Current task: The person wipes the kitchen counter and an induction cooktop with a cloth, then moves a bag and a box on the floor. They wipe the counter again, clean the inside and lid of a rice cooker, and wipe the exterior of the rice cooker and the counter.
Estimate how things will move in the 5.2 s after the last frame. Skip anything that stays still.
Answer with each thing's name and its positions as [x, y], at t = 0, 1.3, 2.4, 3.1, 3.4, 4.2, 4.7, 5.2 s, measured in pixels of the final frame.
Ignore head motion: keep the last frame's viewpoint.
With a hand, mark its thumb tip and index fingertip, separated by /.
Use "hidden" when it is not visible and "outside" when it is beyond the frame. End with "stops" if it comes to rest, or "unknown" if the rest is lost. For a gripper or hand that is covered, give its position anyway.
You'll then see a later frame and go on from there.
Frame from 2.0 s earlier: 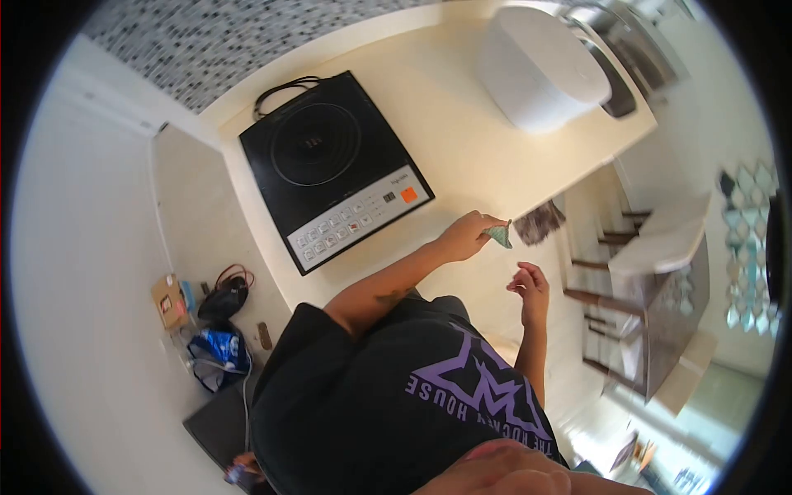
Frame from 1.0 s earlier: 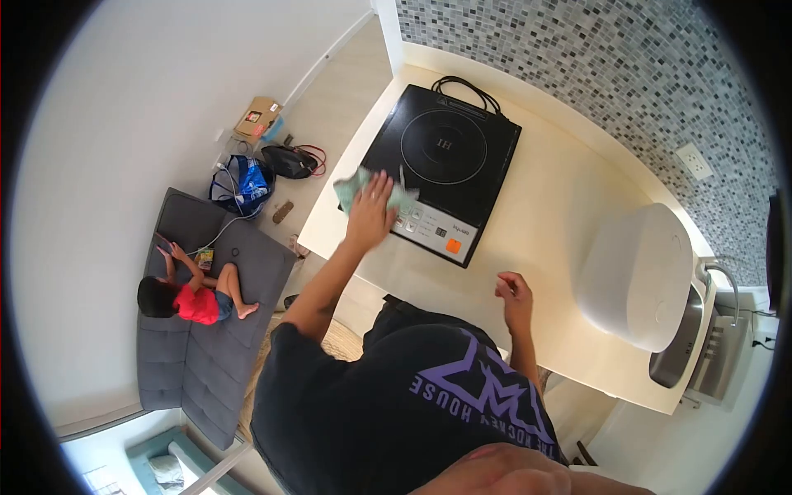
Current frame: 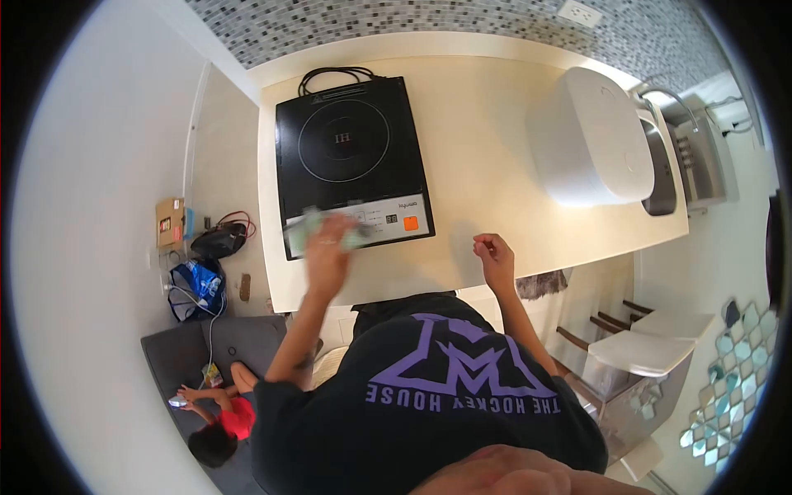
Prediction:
green cleaning cloth: [322, 230] [494, 102] [501, 135] [529, 213] [488, 160] [666, 210] [651, 160] [660, 142]
left hand: [349, 246]/[352, 221] [518, 111]/[507, 91] [523, 150]/[515, 125] [529, 231]/[521, 211] [470, 226]/[469, 212] [599, 203]/[594, 148] [627, 197]/[629, 147] [628, 25]/outside
right hand: [478, 240]/[477, 237] [594, 239]/[590, 237] [573, 240]/[570, 239] [518, 225]/[513, 195] [483, 177]/[488, 150] [663, 210]/[668, 200] [660, 165]/[653, 153] [662, 147]/[661, 135]

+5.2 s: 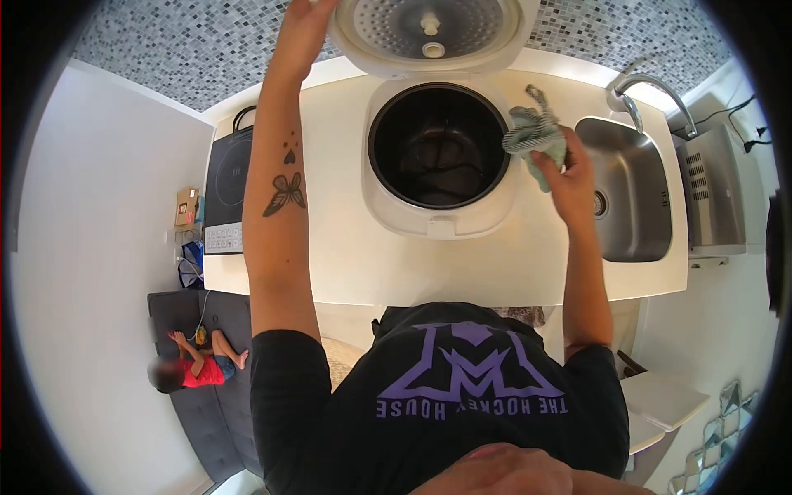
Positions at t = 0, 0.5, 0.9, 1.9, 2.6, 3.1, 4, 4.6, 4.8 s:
green cleaning cloth: [535, 140] [553, 150] [569, 149] [426, 149] hidden hidden [437, 200] [487, 141] [452, 108]
black detachable power cord: [443, 170] [438, 160] [446, 161] [308, 193] [352, 228] stops
left hand: outside [439, 175]/[426, 143] [443, 170]/[449, 162] [332, 202]/[328, 186] [379, 141]/[376, 104] stops
right hand: [536, 148]/[542, 128] [555, 147]/[556, 134] [575, 145]/[577, 132] [429, 127]/[429, 125] [417, 183]/[418, 181] [439, 188]/[435, 185] [447, 207]/[460, 193] [509, 157]/[507, 142] [469, 107]/[462, 93]

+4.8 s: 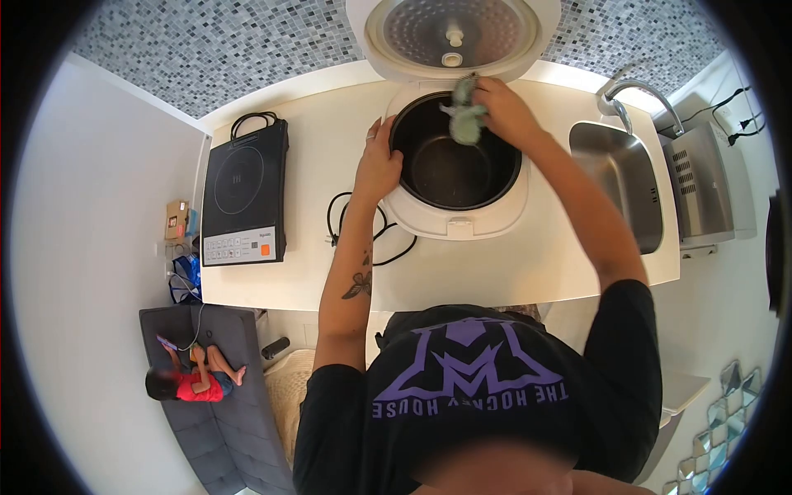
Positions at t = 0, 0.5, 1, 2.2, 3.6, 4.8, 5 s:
green cleaning cloth: [465, 114] [462, 106] [496, 209] [398, 96] [513, 128] [476, 68] [508, 22]
left hand: [393, 149]/[392, 113] [394, 149]/[392, 113] [393, 149]/[392, 113] [378, 107]/[394, 89] [457, 160]/[457, 115] outside outside
right hand: [481, 113]/[476, 99] [476, 103]/[469, 92] [512, 213]/[514, 196] [511, 143]/[503, 112] [502, 130]/[510, 114] [496, 87]/[485, 66] [507, 54]/[502, 14]

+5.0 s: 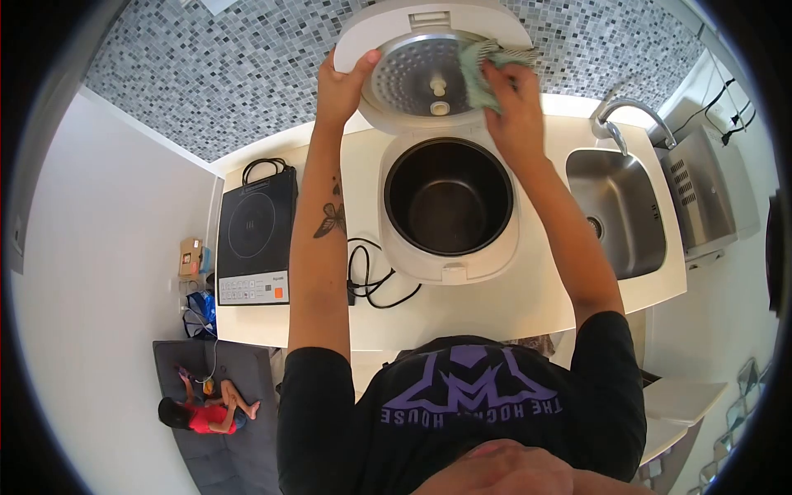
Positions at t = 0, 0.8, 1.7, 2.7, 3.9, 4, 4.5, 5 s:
green cleaning cloth: [489, 71] [398, 85] [386, 113] [454, 121] [603, 187] [611, 198] [622, 209] [587, 198]
black detachable power cord: [375, 276] [375, 276] [375, 276] [375, 276] [375, 276] [375, 276] [372, 273] [326, 246]
left hand: [381, 48]/[369, 43] [381, 48]/[370, 43] [382, 48]/[370, 42] [380, 48]/[370, 41] [373, 65]/[331, 29] [374, 72]/[327, 36] [381, 294]/[351, 271] [316, 261]/[309, 256]
right hand: [491, 102]/[482, 64] [397, 114]/[397, 100] [399, 131]/[396, 125] [464, 129]/[464, 124] [612, 177]/[611, 163] [624, 190]/[616, 176] [633, 205]/[627, 188] [598, 191]/[592, 168]

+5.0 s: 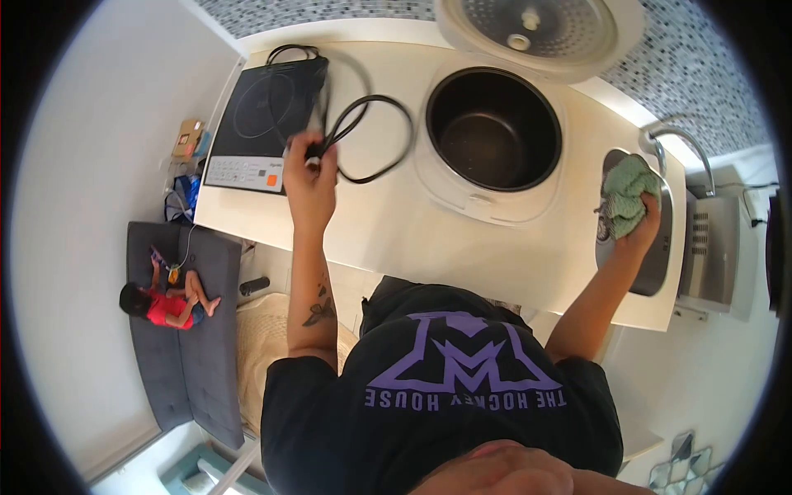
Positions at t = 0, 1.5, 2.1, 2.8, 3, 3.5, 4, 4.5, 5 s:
green cleaning cloth: [627, 193] [606, 207] [559, 117] [428, 123] [442, 48] [571, 89] [447, 110] [477, 71] [445, 42]
white rice cooker: [490, 137] [502, 139] [491, 135] [481, 128] [481, 137] [493, 137] [361, 177] [362, 142] [379, 107]
left hand: [333, 144]/[326, 137] [464, 87]/[458, 51] [457, 199]/[434, 143] [454, 202]/[382, 126] [451, 204]/[385, 130] [422, 179]/[402, 133] [274, 241]/[296, 212] [278, 190]/[274, 161] [294, 143]/[295, 120]
right hand: [641, 191]/[641, 168] [616, 206]/[623, 189] [546, 128]/[548, 100] [440, 126]/[420, 107] [451, 73]/[434, 59] [570, 87]/[549, 75] [451, 114]/[436, 111] [465, 89]/[467, 73] [450, 53]/[452, 39]

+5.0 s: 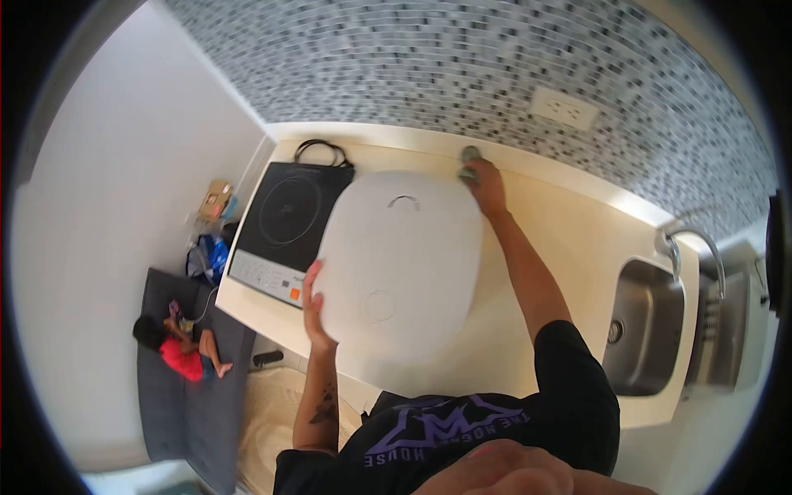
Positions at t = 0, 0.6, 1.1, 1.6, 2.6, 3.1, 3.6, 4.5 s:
green cleaning cloth: [470, 162] [612, 225] [551, 291] [368, 352] [425, 299] [453, 321] [462, 319] [516, 296]
white rice cooker: [400, 270] [416, 252] [432, 253] [461, 248] stops
left hand: [317, 293]/[319, 259] [334, 271]/[337, 238] [351, 264]/[352, 228] [376, 253]/[379, 218] [462, 211]/[453, 162] [462, 219]/[452, 171] [459, 218]/[452, 173] [454, 209]/[455, 173]
right hand: [475, 174]/[478, 159] [595, 222]/[599, 214] [540, 313]/[542, 297] [379, 374]/[371, 360] [407, 324]/[394, 305] [434, 339]/[421, 317] [434, 335]/[421, 316] [516, 304]/[527, 285]

